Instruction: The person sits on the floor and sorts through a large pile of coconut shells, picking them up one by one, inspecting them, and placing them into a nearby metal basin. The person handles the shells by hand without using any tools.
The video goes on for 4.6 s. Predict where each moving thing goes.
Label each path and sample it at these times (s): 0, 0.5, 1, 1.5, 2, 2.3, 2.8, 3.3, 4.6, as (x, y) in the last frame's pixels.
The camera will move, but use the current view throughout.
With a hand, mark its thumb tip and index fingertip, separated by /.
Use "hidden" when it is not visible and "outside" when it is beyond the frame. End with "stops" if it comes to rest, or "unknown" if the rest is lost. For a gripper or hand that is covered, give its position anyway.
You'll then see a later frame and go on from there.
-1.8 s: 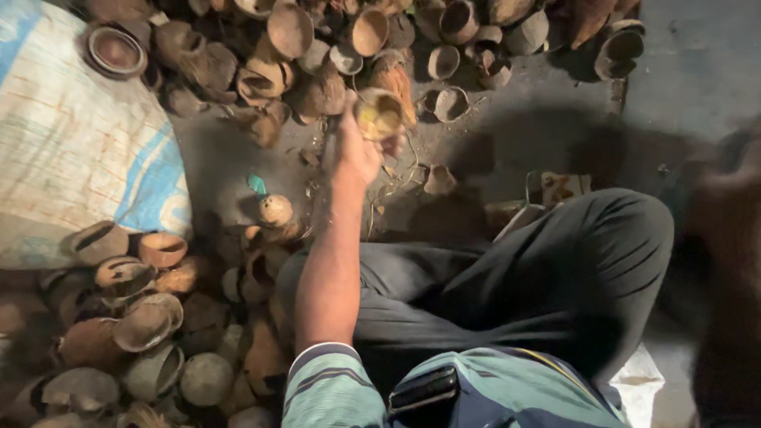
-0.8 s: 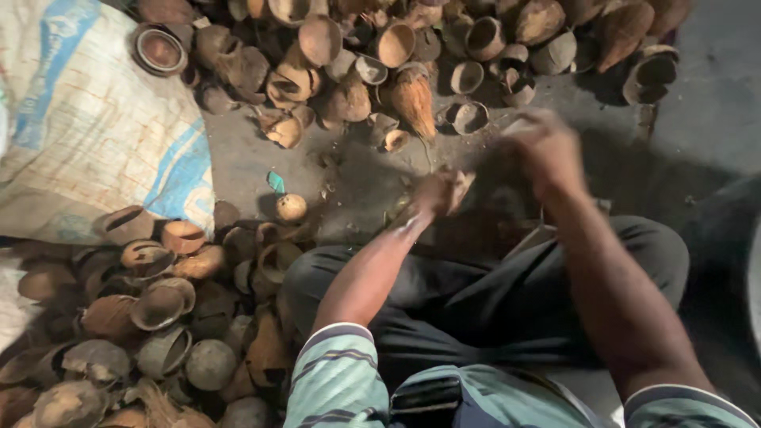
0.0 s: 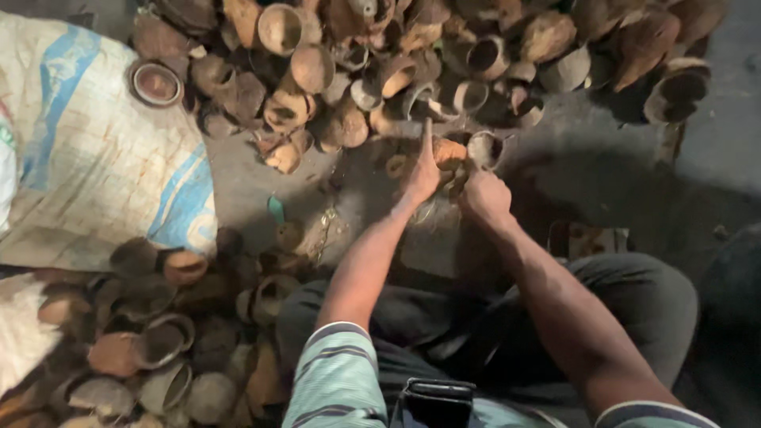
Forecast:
orange husked coconut shell: (447, 152) (445, 188) (455, 209) (427, 201) hidden hidden hidden hidden hidden
gray coconut half shell: (484, 149) (484, 149) (484, 149) (484, 149) (484, 149) (484, 149) (406, 170) (377, 169) hidden
brown coconut shell fragment: (456, 277) (456, 277) (456, 277) (456, 277) (456, 277) (452, 243) (111, 221) hidden hidden
tan coconut half shell: hidden (439, 125) (439, 125) (439, 125) (439, 125) (439, 125) (439, 125) (439, 125) (350, 161)
left hand: (434, 163)/(426, 119) (432, 201)/(419, 155) (470, 218)/(448, 165) (448, 205)/(409, 161) (458, 190)/(445, 174) (454, 192)/(451, 189) (206, 204)/(211, 200) (235, 164)/(262, 159) (327, 142)/(329, 138)
right hand: (462, 189)/(467, 171) (451, 191)/(470, 136) (488, 198)/(500, 167) (456, 206)/(476, 151) (758, 201)/outside (518, 170)/(529, 147) (410, 163)/(407, 149) (384, 171)/(385, 153) (391, 114)/(393, 99)

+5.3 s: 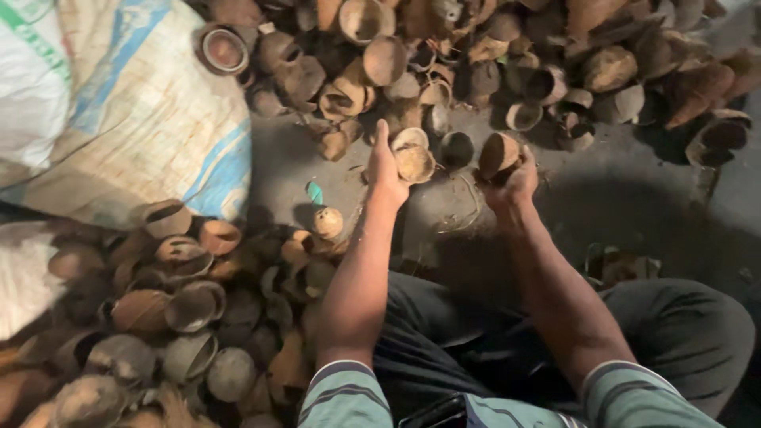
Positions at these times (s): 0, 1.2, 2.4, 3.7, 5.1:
round brown coconut shell bowl: (384, 59) (384, 59) (472, 175) hidden hidden
left hand: (380, 127)/(404, 130) (315, 127)/(297, 119) (460, 159)/(454, 150) (303, 153)/(263, 138) (405, 140)/(379, 132)
right hand: (514, 147)/(497, 138) (416, 128)/(429, 105) (481, 161)/(468, 155) (368, 118)/(389, 77) unknown

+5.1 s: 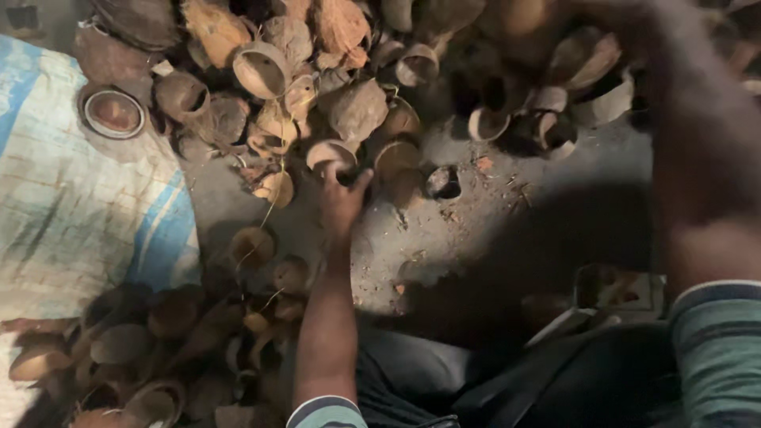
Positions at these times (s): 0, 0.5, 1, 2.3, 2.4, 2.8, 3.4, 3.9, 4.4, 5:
ragged reddish husked shell: hidden hidden (467, 328) (467, 328) (467, 328) (467, 328) (485, 282) (475, 313) (444, 311) hidden
left hand: (372, 173)/(344, 164) (406, 201)/(385, 178) (407, 222)/(389, 202) (443, 266)/(440, 239) (439, 276)/(446, 258) (422, 229)/(420, 215) (485, 254)/(465, 222) (456, 268)/(461, 249) (398, 222)/(393, 204) (139, 330)/(157, 296)

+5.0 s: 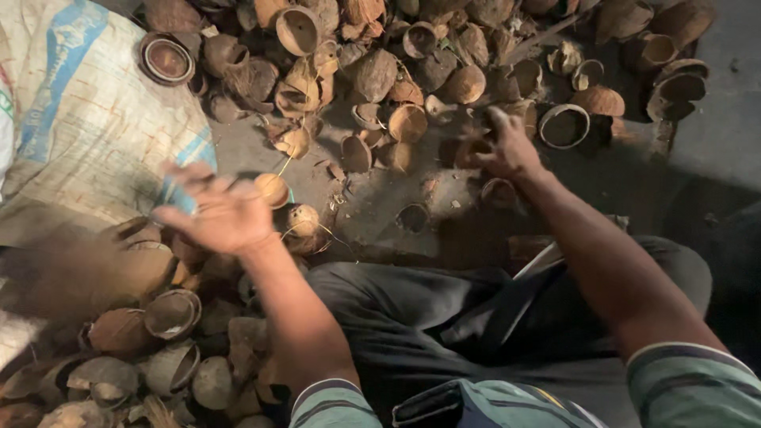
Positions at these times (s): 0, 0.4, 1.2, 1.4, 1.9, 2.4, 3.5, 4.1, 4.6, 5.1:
dark shell with pale rim: (564, 126) (564, 126) (564, 126) (564, 126) (564, 126) (517, 87) hidden hidden hidden hidden
tan husked coconut shell: (518, 117) (510, 111) (495, 102) (421, 120) (265, 152) (117, 342) stops
left hand: (166, 197)/(190, 156) (367, 140)/(375, 152) (391, 142)/(385, 138) (375, 135)/(382, 130) (254, 153)/(267, 127) (393, 139)/(390, 139) (382, 140)/(373, 132) (391, 150)/(385, 147) (342, 114)/(329, 102) (359, 125)/(344, 122)
right hand: (474, 155)/(485, 122) (505, 113)/(494, 118) (493, 118)/(500, 111) (440, 151)/(439, 144) (494, 123)/(508, 112) (502, 111)/(514, 104) (497, 157)/(495, 148) (447, 164)/(447, 158) (410, 166)/(415, 145) (472, 126)/(475, 120)

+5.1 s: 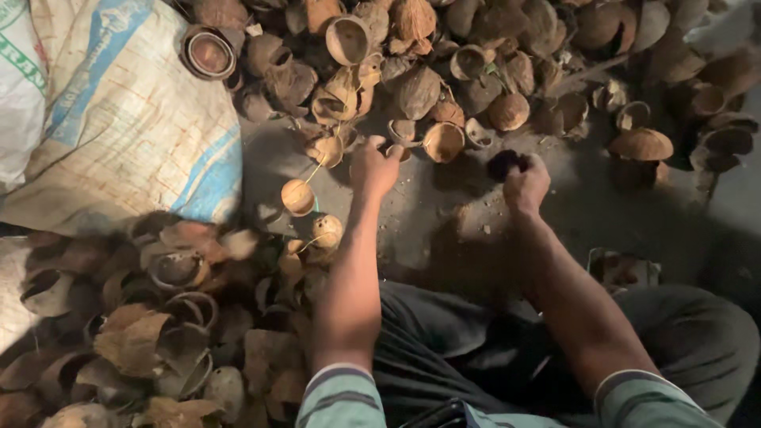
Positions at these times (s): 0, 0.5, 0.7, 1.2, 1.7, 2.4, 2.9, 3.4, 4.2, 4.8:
orange-lined coconut half shell: (442, 141) (442, 141) (442, 141) (431, 140) (438, 161) (447, 169) hidden hidden hidden hidden
small dark coconut shell: (505, 165) (480, 164) (472, 153) hidden hidden hidden hidden hidden hidden hidden
shallow pale coconut shell: (394, 151) (386, 162) (394, 158) (233, 234) hidden hidden hidden hidden hidden hidden
small brown coconut shell cup: (508, 112) (508, 112) (508, 112) (508, 112) (508, 112) (508, 112) (508, 112) (485, 134) (470, 172) hidden
left hand: (395, 146)/(379, 141) (373, 156)/(370, 156) (371, 149)/(366, 145) (224, 187)/(250, 171) (382, 137)/(380, 133) (401, 153)/(426, 165) (409, 172)/(395, 174) (428, 174)/(408, 161) (459, 190)/(463, 138) (389, 179)/(379, 167)
right hand: (507, 159)/(510, 153) (490, 156)/(487, 145) (480, 148)/(479, 142) (396, 151)/(397, 127) (445, 170)/(447, 142) (457, 166)/(464, 152) (437, 143)/(445, 108) (468, 154)/(505, 115) (458, 182)/(467, 148) (456, 152)/(454, 136)

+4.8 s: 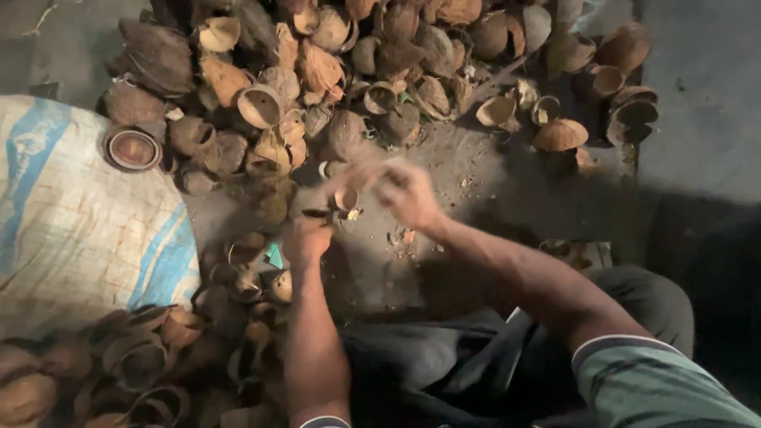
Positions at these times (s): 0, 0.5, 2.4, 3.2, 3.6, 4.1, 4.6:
nested dark coconut shells: (631, 117) (631, 117) (631, 117) (631, 117) (625, 115) (545, 106) (442, 217)
left hand: (339, 213)/(327, 202) (119, 329)/(128, 256) (381, 192)/(365, 171) (404, 207)/(388, 186) (394, 207)/(379, 188) (397, 211)/(383, 192) (401, 199)/(400, 186)
right hand: (391, 174)/(385, 159) (485, 139)/(481, 136) (660, 128)/(685, 120) unknown

